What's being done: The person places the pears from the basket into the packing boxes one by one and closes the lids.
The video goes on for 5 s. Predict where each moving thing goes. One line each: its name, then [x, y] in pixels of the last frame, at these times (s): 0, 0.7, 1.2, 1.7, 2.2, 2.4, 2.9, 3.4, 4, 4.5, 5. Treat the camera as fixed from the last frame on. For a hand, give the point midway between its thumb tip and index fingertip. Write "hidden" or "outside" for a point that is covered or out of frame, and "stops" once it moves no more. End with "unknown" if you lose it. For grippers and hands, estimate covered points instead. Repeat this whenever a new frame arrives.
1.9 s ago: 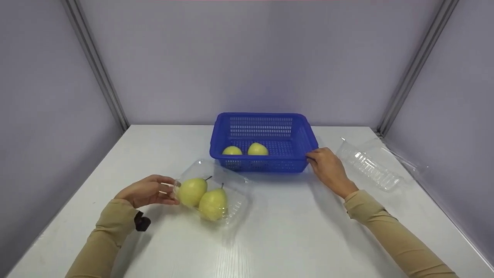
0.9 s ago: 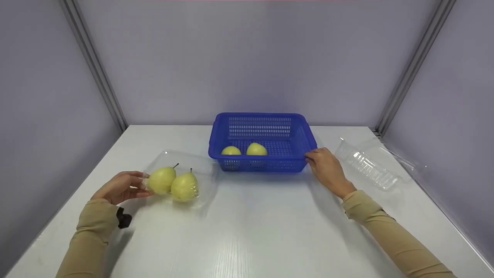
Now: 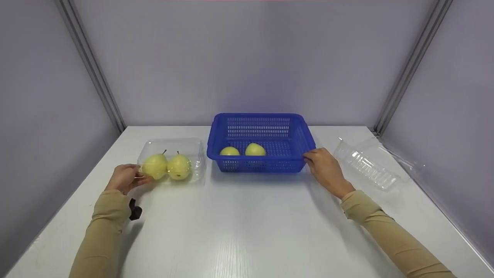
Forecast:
clear plastic clamshell box: [376, 163] [376, 163] [376, 163] [372, 165] [365, 173] [362, 177] [359, 186] [350, 192] [330, 197] [313, 200] [302, 203]
left hand: [136, 168] [128, 161] [142, 158] [152, 160] [161, 159] [165, 159] [171, 158] [173, 160] [175, 160] [187, 157] [197, 157]
right hand: [304, 158] [318, 149] [365, 144] [379, 163] [374, 172] [372, 174] [369, 188] [353, 187] [330, 199] [310, 207] [301, 222]

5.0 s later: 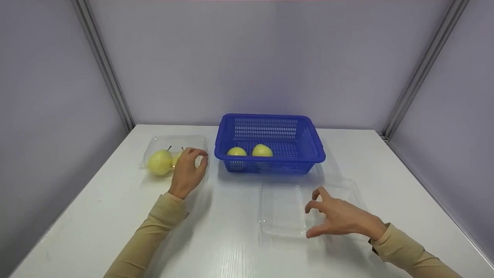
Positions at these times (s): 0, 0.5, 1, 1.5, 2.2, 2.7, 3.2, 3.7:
yellow pear: [237, 156] [237, 156] [237, 156] [237, 156] hidden hidden [244, 139] [244, 136]
left hand: [205, 156] [216, 156] [232, 148] [239, 147] [245, 151] [246, 152] [250, 135] [249, 131]

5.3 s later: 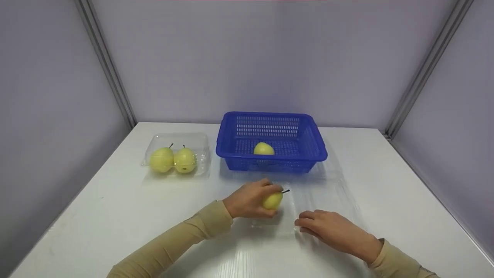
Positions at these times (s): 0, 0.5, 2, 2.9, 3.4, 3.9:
yellow pear: [272, 199] [273, 209] [272, 213] stops
left hand: [279, 202] [280, 212] [285, 213] [276, 180] [271, 157] [274, 147]

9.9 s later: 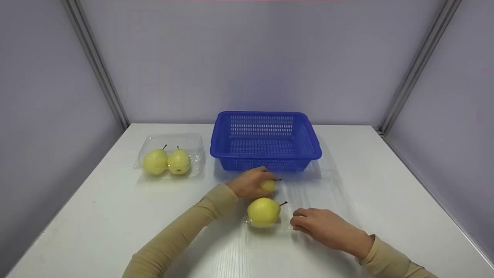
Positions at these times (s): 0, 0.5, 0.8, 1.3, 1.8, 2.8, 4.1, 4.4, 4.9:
clear plastic clamshell box: [296, 201] [296, 201] [296, 201] [296, 201] [302, 198] [303, 197] [282, 204] stops
yellow pear: [264, 212] [264, 212] [264, 212] [264, 212] [264, 212] [271, 219] stops
left hand: [275, 188] [267, 182] [257, 179] [250, 183] [245, 181] [251, 185] [249, 180] [252, 174] [254, 171]
right hand: [293, 228] [295, 222] [307, 203] [337, 189] [348, 182] [338, 161] [264, 225] [264, 231] [269, 231]

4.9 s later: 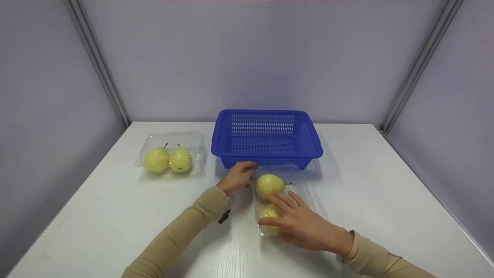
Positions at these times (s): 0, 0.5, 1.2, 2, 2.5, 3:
clear plastic clamshell box: [283, 201] [279, 200] [278, 199] [277, 191] stops
yellow pear: [272, 219] [275, 221] [288, 216] [294, 200] [292, 197] [292, 196]
yellow pear: [269, 187] [262, 190] [258, 194] stops
left hand: [255, 169] [242, 176] [238, 185] [239, 194] stops
right hand: [270, 229] [275, 222] [292, 215] [309, 186] [309, 193] [305, 196]

